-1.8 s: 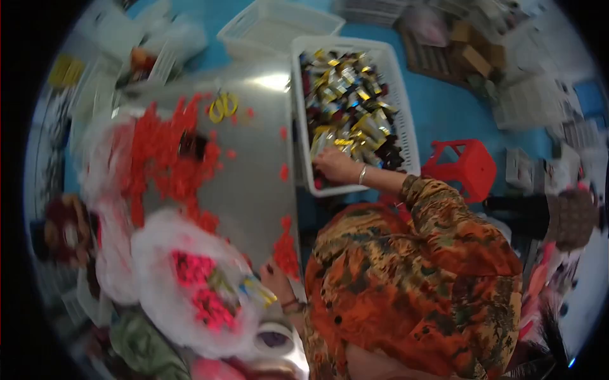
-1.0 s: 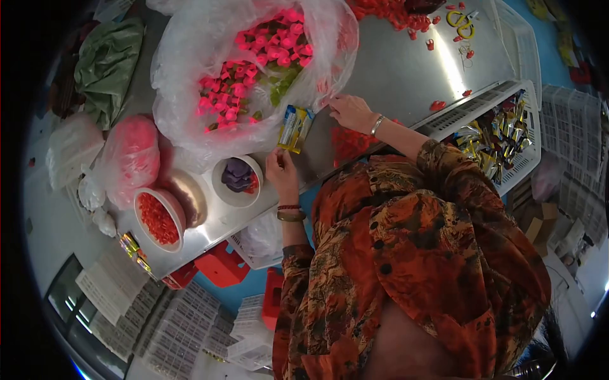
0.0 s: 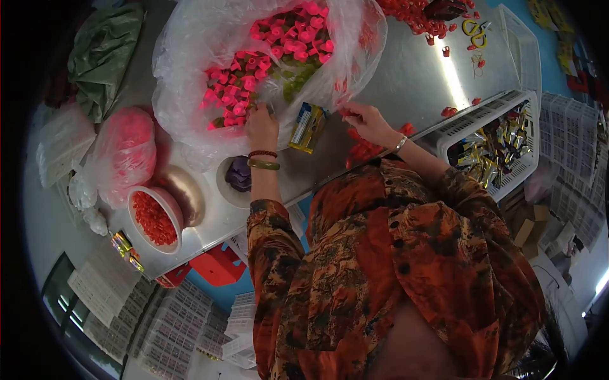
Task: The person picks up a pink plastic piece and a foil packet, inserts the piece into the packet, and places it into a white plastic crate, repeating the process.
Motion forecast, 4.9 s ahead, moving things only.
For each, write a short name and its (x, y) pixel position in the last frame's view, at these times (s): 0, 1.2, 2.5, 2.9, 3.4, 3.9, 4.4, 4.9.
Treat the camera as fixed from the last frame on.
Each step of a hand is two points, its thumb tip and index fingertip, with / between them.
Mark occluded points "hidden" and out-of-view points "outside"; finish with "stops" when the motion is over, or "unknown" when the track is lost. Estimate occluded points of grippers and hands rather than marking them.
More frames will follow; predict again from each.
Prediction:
pink plastic piece with green candy: hidden (359, 124) (360, 132) (352, 123) (343, 120) hidden hidden hidden
small red plastic insert: (344, 112) (370, 118) hidden hidden hidden hidden hidden hidden
blue and gold foil packet: hidden hidden (317, 115) (319, 116) (318, 124) (367, 124) (381, 126) (386, 131)
left hand: (268, 116)/(262, 106) (357, 133)/(352, 119) (318, 126)/(311, 121) (313, 124)/(311, 122) (323, 133)/(323, 129) (374, 102)/(374, 98) (384, 103)/(385, 98) (387, 107)/(388, 102)
right hand: (347, 119)/(343, 113) (380, 113)/(372, 110) (371, 129)/(369, 128) (362, 120)/(362, 120) (351, 115)/(351, 117) (368, 126)/(371, 120) (382, 131)/(386, 122) (385, 130)/(390, 115)

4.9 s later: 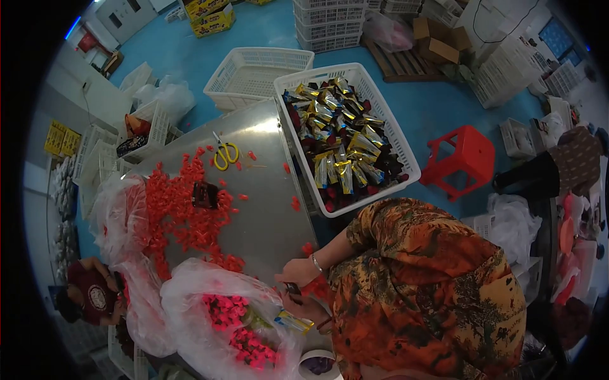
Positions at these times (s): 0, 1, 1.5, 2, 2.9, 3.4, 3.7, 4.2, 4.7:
blue and gold foil packet: (292, 290) (296, 286) (310, 163) (318, 137) hidden hidden hidden hidden hidden
left hand: (271, 292)/(267, 291) (282, 288)/(279, 285) (292, 279)/(289, 275) (302, 279)/(297, 275) (302, 321)/(303, 322) (289, 323)/(285, 326) (289, 320)/(285, 320) (241, 314)/(234, 312) (245, 328)/(247, 320)
right hand: (294, 287)/(283, 281) (299, 285)/(294, 288) (311, 184)/(301, 185) (324, 153)/(319, 138) (290, 269)/(293, 262) (305, 294)/(297, 295) (299, 293)/(295, 293) (286, 297)/(285, 294) (273, 295)/(274, 296)

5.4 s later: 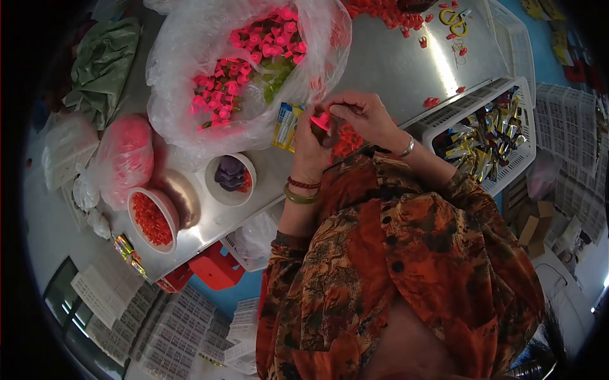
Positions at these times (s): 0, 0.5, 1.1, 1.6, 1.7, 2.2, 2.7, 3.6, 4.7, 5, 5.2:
pink plastic piece with green candy: (321, 123) (327, 126) (328, 135) (330, 138) (329, 138) (323, 135) (322, 134) (319, 117) (305, 113) (306, 115) (323, 118)
small red plastic insert: (326, 114) (334, 117) (335, 129) hidden hidden hidden hidden hidden hidden hidden hidden
blue and gold foil packet: hidden hidden hidden hidden hidden hidden hidden (294, 114) (292, 117) (295, 115) (309, 115)
left hand: (311, 106)/(324, 111) (313, 108)/(326, 116) (325, 119)/(336, 127) (320, 123)/(335, 134) (318, 122)/(334, 134) (312, 123)/(328, 131) (310, 122)/(326, 129) (296, 119)/(288, 116) (292, 127)/(291, 123) (299, 127)/(298, 122) (307, 128)/(307, 123)
right hand: (333, 108)/(326, 106) (344, 115)/(335, 113) (344, 124)/(335, 121) (340, 132)/(334, 129) (339, 130)/(333, 127) (332, 129)/(326, 125) (332, 129)/(325, 124) (328, 114)/(327, 112) (314, 110)/(310, 106) (315, 115)/(313, 113) (326, 117)/(324, 117)

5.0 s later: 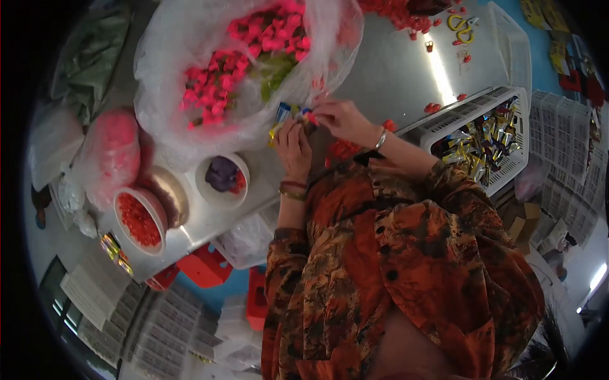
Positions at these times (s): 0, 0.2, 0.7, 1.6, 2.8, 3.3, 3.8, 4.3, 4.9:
pink plastic piece with green candy: (310, 117) (327, 120) hidden hidden hidden hidden hidden hidden hidden
blue and gold foil packet: (298, 116) (313, 117) (341, 128) (352, 142) (445, 119) (484, 129) hidden hidden hidden
left hand: (300, 128)/(300, 123) (310, 130)/(310, 125) (341, 129)/(342, 123) (349, 141)/(351, 137) (348, 130)/(345, 120) (341, 131)/(339, 128) (288, 152)/(286, 158) (283, 127)/(281, 124) (297, 70)/(294, 52)
right hand: (320, 118)/(317, 115) (331, 120)/(328, 120) (347, 126)/(342, 112) (355, 138)/(349, 128) (455, 116)/(453, 109) (477, 128)/(488, 122) (352, 124)/(356, 121) (337, 138)/(332, 133) (343, 122)/(341, 116)

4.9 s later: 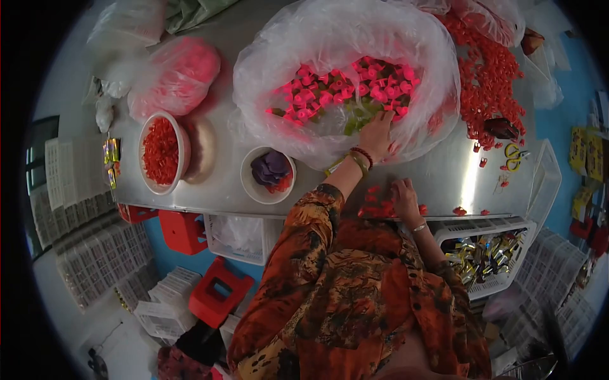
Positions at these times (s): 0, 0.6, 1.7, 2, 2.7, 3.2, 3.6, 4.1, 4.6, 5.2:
pink plastic piece with green candy: hidden (392, 123) (394, 178) (401, 191) (405, 202) (398, 199) (394, 204) (389, 202) (382, 201) (387, 196)
small red plastic insert: hidden hidden (424, 187) (415, 193) (412, 202) hidden hidden hidden hidden hidden
left hand: (386, 129)/(392, 114) (391, 131)/(389, 120) (396, 184)/(398, 175) (399, 195)/(405, 186) (401, 206)/(407, 196) (392, 203)/(403, 195) (387, 206)/(399, 200) (383, 205)/(392, 197) (379, 207)/(379, 198) (357, 170)/(356, 163)
right hand: (394, 188)/(395, 183) (396, 187)/(398, 186) (429, 193)/(422, 184) (423, 198)/(417, 190) (423, 210)/(420, 199) (412, 205)/(407, 196) (399, 204)/(396, 200) (396, 203)/(388, 197) (392, 202)/(390, 195) (394, 199)/(394, 195)

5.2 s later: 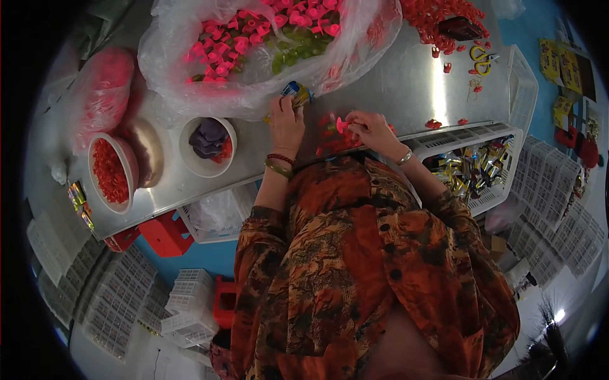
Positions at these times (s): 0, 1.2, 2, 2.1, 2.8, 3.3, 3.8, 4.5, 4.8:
pink plastic piece with green candy: (340, 125) (328, 100) (327, 97) (327, 98) (322, 95) (319, 95) (318, 101) hidden hidden
blue and gold foil packet: (299, 96) (303, 96) (301, 94) (302, 94) (301, 94) (303, 99) (306, 98) (350, 110) (366, 115)
left hand: (297, 107)/(293, 99) (296, 103)/(293, 100) (304, 105)/(297, 98) (304, 105)/(297, 97) (300, 107)/(297, 101) (294, 106)/(293, 103) (303, 109)/(302, 106) (345, 114)/(345, 108) (358, 122)/(362, 117)
right hand: (349, 126)/(348, 121) (338, 100)/(334, 97) (338, 98)/(334, 97) (337, 98)/(334, 96) (332, 95)/(328, 89) (328, 94)/(323, 91) (330, 102)/(328, 94) (363, 111)/(364, 105) (376, 113)/(373, 106)

